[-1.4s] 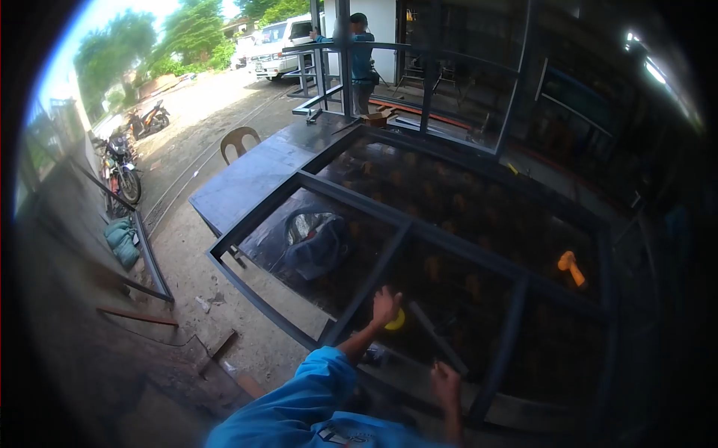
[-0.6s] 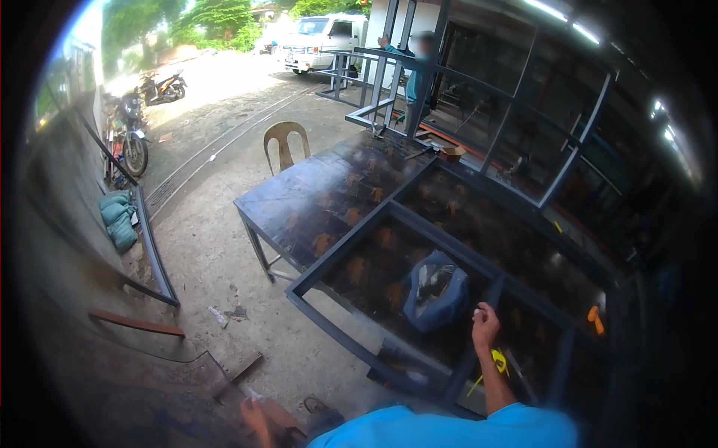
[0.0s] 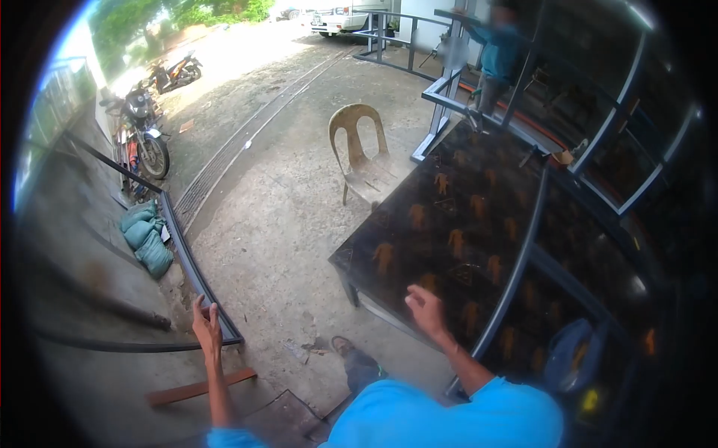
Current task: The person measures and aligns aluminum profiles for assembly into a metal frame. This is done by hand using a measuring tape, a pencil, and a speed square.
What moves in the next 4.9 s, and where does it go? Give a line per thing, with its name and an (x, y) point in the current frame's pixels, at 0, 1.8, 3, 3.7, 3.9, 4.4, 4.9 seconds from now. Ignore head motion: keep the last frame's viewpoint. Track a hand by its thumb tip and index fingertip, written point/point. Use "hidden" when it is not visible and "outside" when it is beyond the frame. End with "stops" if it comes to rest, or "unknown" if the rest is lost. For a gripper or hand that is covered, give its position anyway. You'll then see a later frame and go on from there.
beige plastic chair: (366, 159) (334, 117) hidden hidden hidden (333, 55) (333, 55)
large gray aluminum corner frame: (477, 62) (477, 62) (477, 62) (488, 50) (485, 46) (479, 46) (480, 49)
left hand: (213, 305)/(201, 296) (265, 104)/(265, 106) (346, 66)/(346, 69) (448, 17)/(459, 24) (456, 11)/(466, 12) stops
right hand: (409, 299)/(410, 289) (329, 127)/(326, 136) (351, 96)/(354, 103) (449, 19)/(461, 22) (453, 17)/(462, 21) stops

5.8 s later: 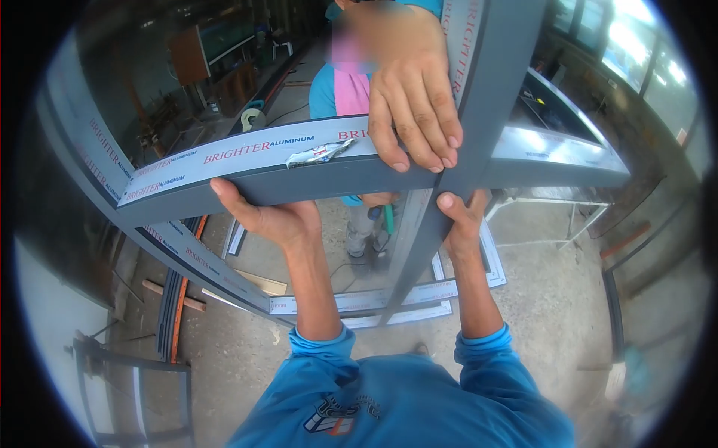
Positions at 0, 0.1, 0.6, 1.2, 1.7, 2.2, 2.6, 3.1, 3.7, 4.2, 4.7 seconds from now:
large gray aluminum corner frame: (462, 174) (469, 175) (484, 176) (484, 175) (483, 172) (496, 181) (476, 185) (451, 169) (414, 145) (434, 136) (456, 140)
left hand: (214, 193)/(226, 152) (213, 192)/(226, 151) (214, 190)/(230, 150) (217, 191)/(236, 154) (233, 187)/(257, 143) (300, 193)/(301, 140) (441, 172)/(438, 154) (439, 177)/(429, 158) (361, 213)/(339, 144) (292, 165)/(287, 138) (350, 169)/(342, 142)
right hand: (438, 198)/(447, 161) (441, 197)/(454, 159) (448, 197)/(456, 157) (448, 198)/(463, 159) (429, 197)/(460, 176) (440, 190)/(457, 175) (446, 185)/(449, 159) (455, 231)/(466, 201) (575, 112)/outside (494, 78)/(470, 16) (457, 79)/(455, 48)

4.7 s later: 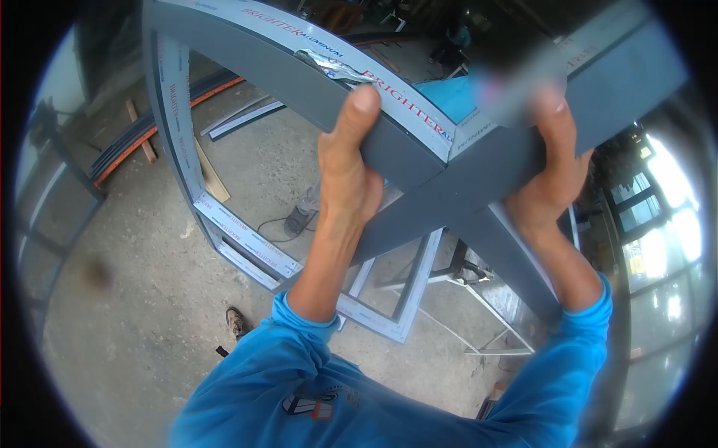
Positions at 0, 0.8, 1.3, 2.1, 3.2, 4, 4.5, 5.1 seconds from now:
left hand: (353, 96)/(370, 85) (433, 184)/(425, 149) (437, 185)/(434, 158) (434, 183)/(430, 165) (435, 187)/(433, 165) (433, 184)/(433, 164) (431, 186)/(432, 164) (429, 181)/(429, 154)
right hand: (523, 102)/(541, 85) (511, 116)/(526, 75) (507, 120)/(527, 76) (509, 122)/(533, 78) (513, 123)/(533, 84) (517, 120)/(535, 85) (524, 112)/(540, 81) (562, 102)/(565, 79)

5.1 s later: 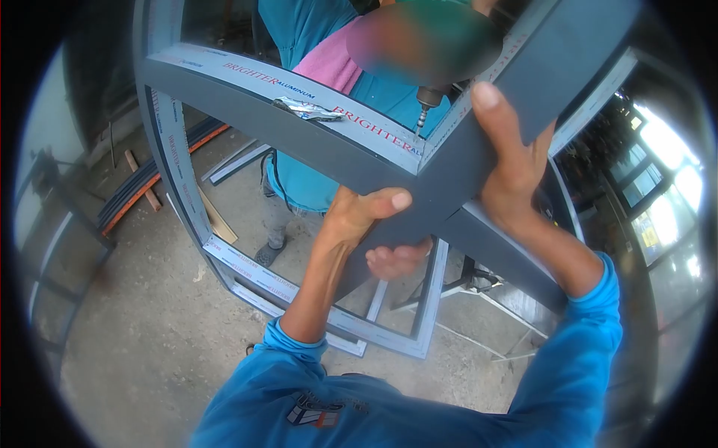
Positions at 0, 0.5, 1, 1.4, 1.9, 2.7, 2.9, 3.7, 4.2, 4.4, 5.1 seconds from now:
large gray aluminum corner frame: (440, 193) (442, 193) (441, 194) (440, 194) (439, 192) (439, 193) (438, 192) (424, 207) (422, 194) stops
left hand: (407, 194)/(407, 170) (408, 193)/(408, 169) (408, 196)/(409, 172) (408, 195)/(407, 168) (409, 196)/(407, 164) (408, 197)/(406, 166) (405, 195)/(404, 164) (397, 185)/(404, 172) (386, 178)/(393, 168) stops
right hand: (493, 97)/(505, 74) (489, 91)/(510, 63) (491, 92)/(504, 74) (491, 90)/(500, 73) (486, 95)/(503, 75) (492, 90)/(500, 77) (488, 84)/(506, 63) (483, 92)/(564, 69) (482, 81)/(561, 41) (482, 78)/(554, 37) (479, 74)/(533, 29)

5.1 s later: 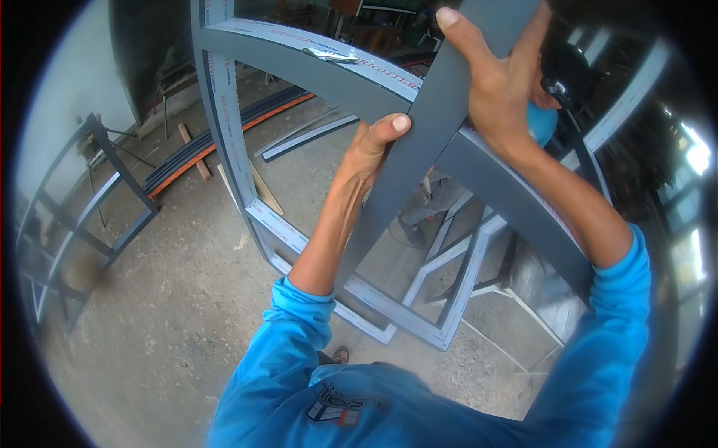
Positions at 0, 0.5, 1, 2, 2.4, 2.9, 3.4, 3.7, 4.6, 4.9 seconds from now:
large gray aluminum corner frame: (432, 129) (436, 132) (437, 130) (438, 128) (443, 131) (445, 122) (448, 121) (447, 121) (443, 140) (452, 142)
left hand: (405, 117)/(421, 120) (405, 115)/(421, 122) (405, 116)/(422, 121) (412, 124)/(414, 103) (415, 124)/(418, 105) (414, 122)/(419, 100) (410, 125)/(411, 90) (410, 125)/(413, 94) (386, 108)/(415, 99) (367, 66)/(419, 98)
right hand: (459, 8)/outside (463, 5)/outside (461, 4)/outside (457, 9)/outside (463, 5)/outside (439, 24)/outside (441, 20)/(489, 0) (443, 13)/outside (480, 208)/(527, 140) (476, 229)/(521, 161)

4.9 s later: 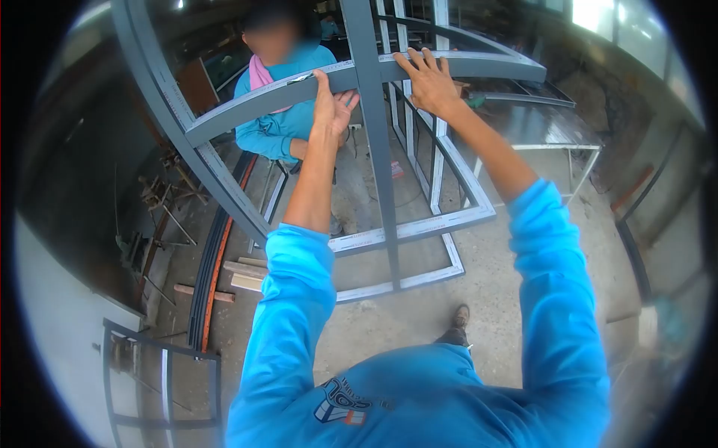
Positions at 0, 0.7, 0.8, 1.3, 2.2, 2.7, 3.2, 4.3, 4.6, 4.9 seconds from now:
blue denim tool bag: hidden hidden hidden hidden (531, 78) (531, 78) (531, 78) (531, 78) (536, 83) (536, 64)
left hand: (318, 70)/(340, 73) outside (399, 444)/(391, 445) (518, 282)/(509, 276) (591, 214)/(585, 217) (593, 186)/(590, 196) (610, 140)/(607, 144) (534, 81)/(529, 79) (539, 84)/(534, 83) (529, 65)/(528, 65)
right hand: (413, 95)/(398, 54) (490, 445)/(495, 440) (495, 447)/(499, 443) (585, 291)/(586, 284) (626, 265)/(625, 270) (629, 215)/(629, 219) (629, 192)/(628, 194) (548, 83)/(546, 84) (524, 67)/(522, 67) (510, 70)/(509, 71)

